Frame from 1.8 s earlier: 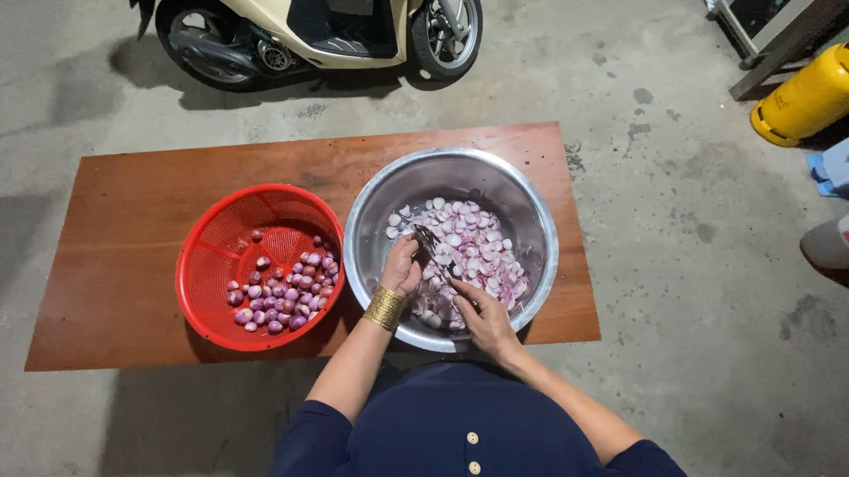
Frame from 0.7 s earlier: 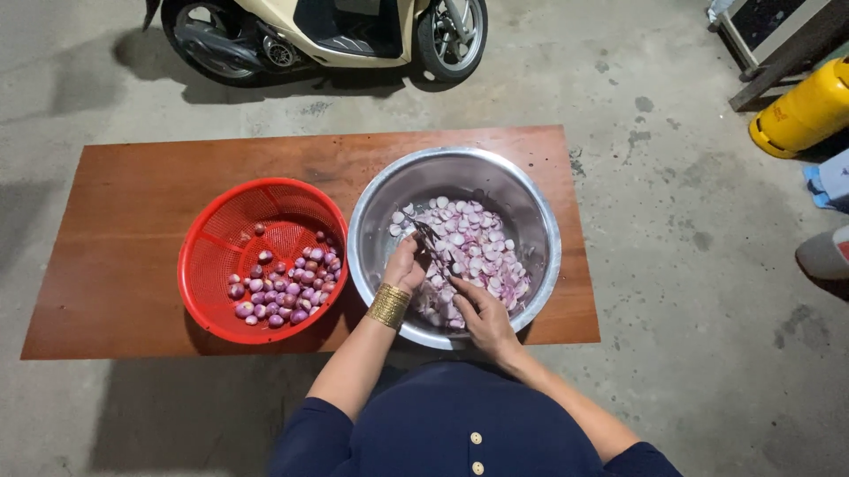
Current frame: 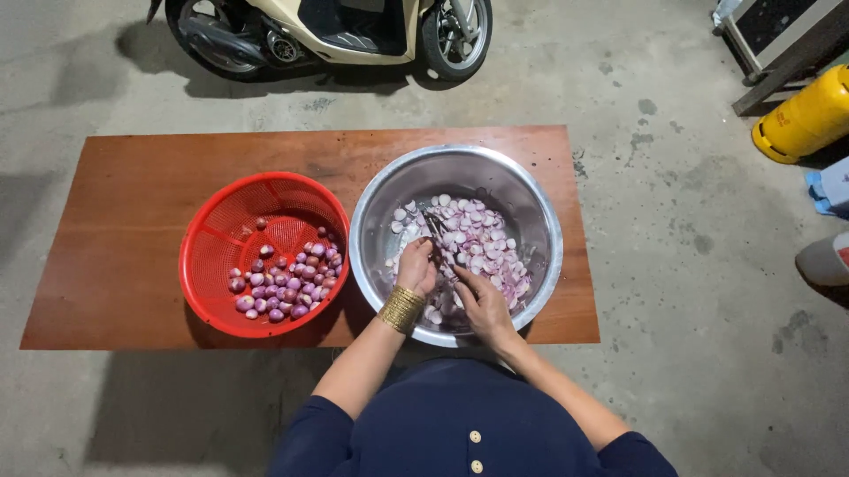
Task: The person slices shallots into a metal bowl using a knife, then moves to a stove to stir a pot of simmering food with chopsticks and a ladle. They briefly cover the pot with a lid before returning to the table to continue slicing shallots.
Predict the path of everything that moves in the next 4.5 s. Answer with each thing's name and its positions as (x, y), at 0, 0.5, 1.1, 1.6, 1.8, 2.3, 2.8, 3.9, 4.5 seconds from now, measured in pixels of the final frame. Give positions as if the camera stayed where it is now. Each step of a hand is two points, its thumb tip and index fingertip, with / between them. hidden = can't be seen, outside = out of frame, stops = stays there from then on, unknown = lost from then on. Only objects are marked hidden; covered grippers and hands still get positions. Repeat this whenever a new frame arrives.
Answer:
kitchen knife with dark blade: (444, 252) (450, 255) (457, 245) (465, 255) (460, 262) (451, 239) (446, 245) (450, 247) (481, 242)
small purple shallot: (261, 223) (261, 223) (261, 223) (311, 220) (332, 220) (383, 217) (417, 224) (423, 232) (395, 229)
left hand: (436, 242)/(436, 238) (439, 241)/(437, 226) (448, 253)/(438, 239) (262, 218)/(265, 213) (271, 217)/(265, 211) (378, 219)/(378, 208) (422, 228)/(421, 218) (427, 237)/(424, 227) (401, 235)/(399, 228)
right hand: (458, 285)/(454, 265) (462, 291)/(458, 271) (471, 270)/(469, 253) (478, 283)/(479, 264) (474, 294)/(476, 276) (461, 276)/(462, 254) (457, 285)/(455, 262) (456, 288)/(452, 266) (489, 276)/(489, 258)

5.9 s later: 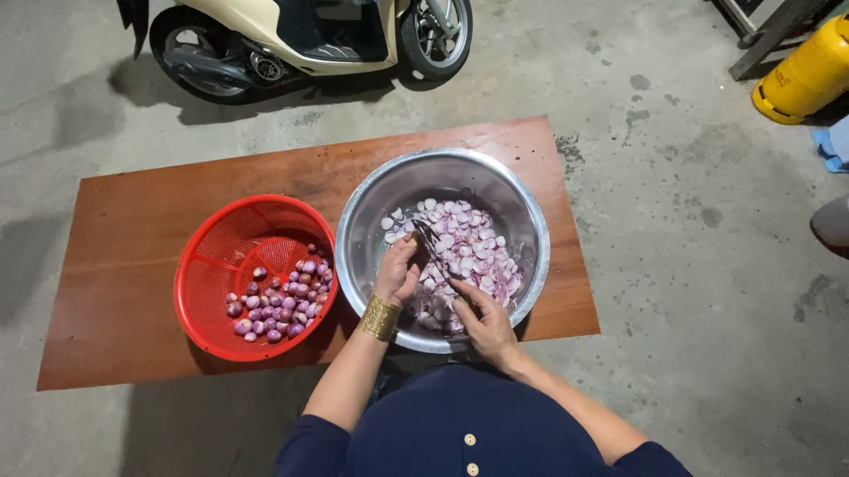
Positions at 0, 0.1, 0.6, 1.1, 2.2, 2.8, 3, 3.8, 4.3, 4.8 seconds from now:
kitchen knife with dark blade: (439, 262) (444, 255) (441, 267) (442, 253) (441, 258) (440, 256) (436, 270) (435, 263) (439, 251) (445, 244)
right hand: (454, 303)/(451, 280) (456, 295)/(452, 273) (457, 307)/(452, 284) (452, 290)/(448, 268) (454, 292)/(449, 270) (454, 291)/(449, 271) (451, 304)/(445, 283) (448, 299)/(444, 277) (454, 287)/(450, 265) (461, 281)/(457, 264)

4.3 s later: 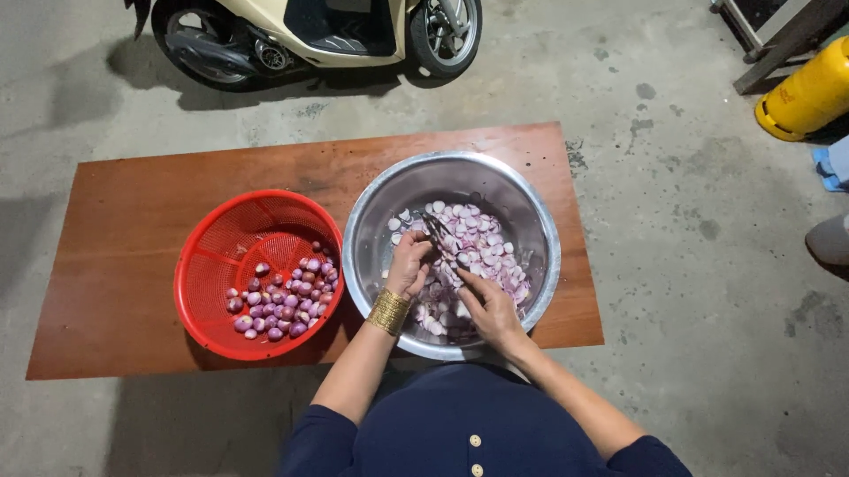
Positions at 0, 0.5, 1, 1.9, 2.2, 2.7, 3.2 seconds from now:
left hand: (433, 246)/(425, 234) (435, 249)/(425, 239) (439, 247)/(428, 234) (446, 243)/(441, 230) (465, 264)/(462, 252) (451, 277)/(449, 266) (417, 272)/(414, 266)
right hand: (460, 290)/(457, 268) (466, 284)/(464, 267) (465, 287)/(463, 268) (470, 293)/(477, 260) (474, 296)/(488, 258) (481, 298)/(488, 265) (475, 291)/(480, 270)

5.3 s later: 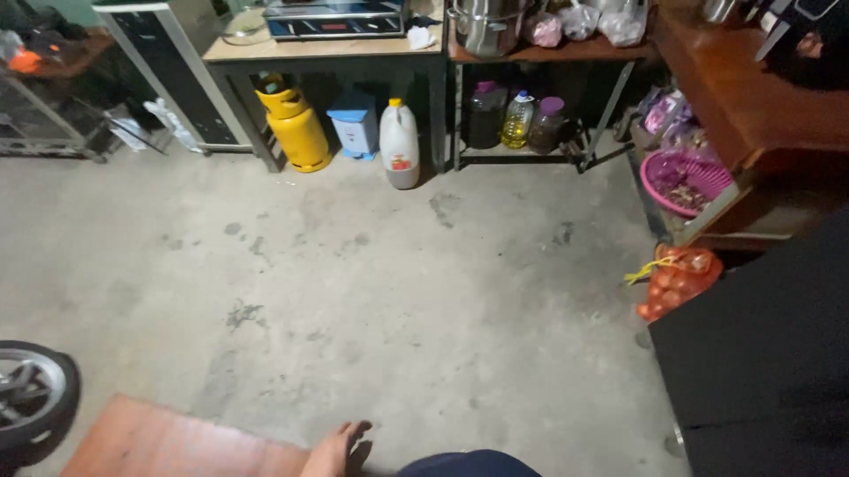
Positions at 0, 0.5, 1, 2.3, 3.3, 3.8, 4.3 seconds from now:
left hand: (368, 440)/(369, 426) (434, 233)/(435, 230) (465, 53)/(466, 35) outside outside outside outside

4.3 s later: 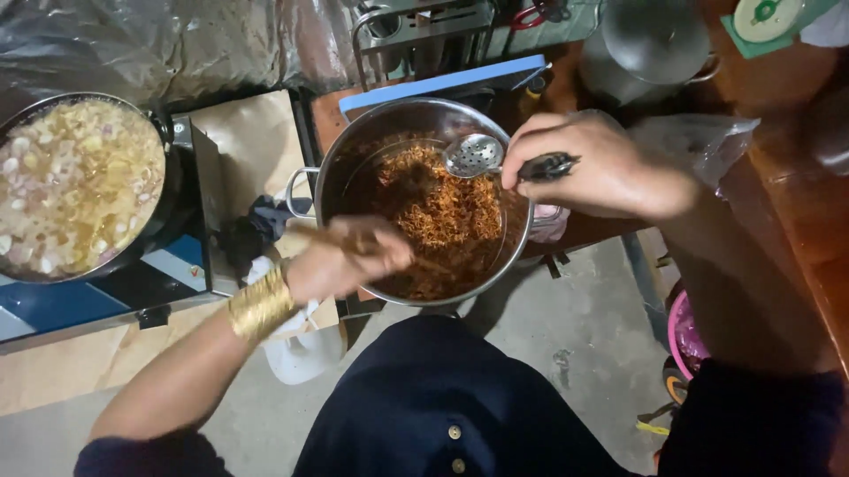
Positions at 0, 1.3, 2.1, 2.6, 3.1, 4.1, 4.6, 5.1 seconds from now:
pair of long wooden chopsticks: (367, 248) (390, 219) (409, 164) (337, 171) (340, 188) (409, 229) (406, 233) (332, 300)
slotted metal ladle with black handle: (507, 164) (503, 192) (500, 207) (511, 198) (524, 195) (492, 177) (481, 176) (497, 205)
left hand: (406, 259)/(409, 260) (422, 240)/(433, 228) (442, 168)/(431, 161) (366, 180)/(368, 179) (405, 198)/(413, 180) (451, 242)/(454, 243) (440, 250)/(453, 245) (396, 280)/(397, 277)
right hand: (520, 198)/(508, 186) (520, 209)/(507, 204) (517, 225)/(510, 229) (527, 216)/(523, 222) (547, 216)/(533, 223) (520, 212)/(506, 205) (513, 201)/(493, 199) (520, 237)/(500, 238)

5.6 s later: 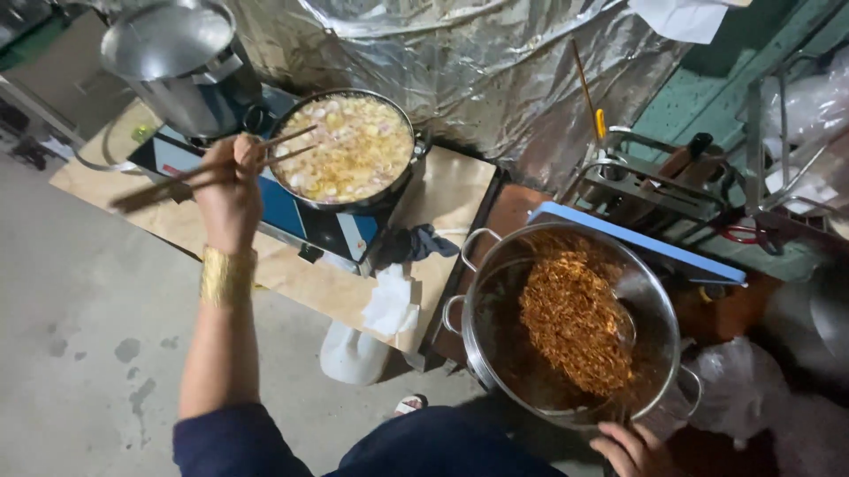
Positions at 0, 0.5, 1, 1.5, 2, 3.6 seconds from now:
pair of long wooden chopsticks: (219, 168) (282, 124) (341, 107) (336, 124) (326, 67) (234, 33)
left hand: (246, 143)/(257, 144) (291, 115)/(291, 119) (365, 109)/(364, 119) (347, 113)/(347, 121) (347, 72)/(344, 77) (257, 47)/(263, 56)
right hand: (607, 448)/(592, 439) (608, 465)/(596, 440) (589, 441)/(594, 429) (590, 439)/(596, 427) (597, 464)/(592, 437) (593, 458)/(589, 439)

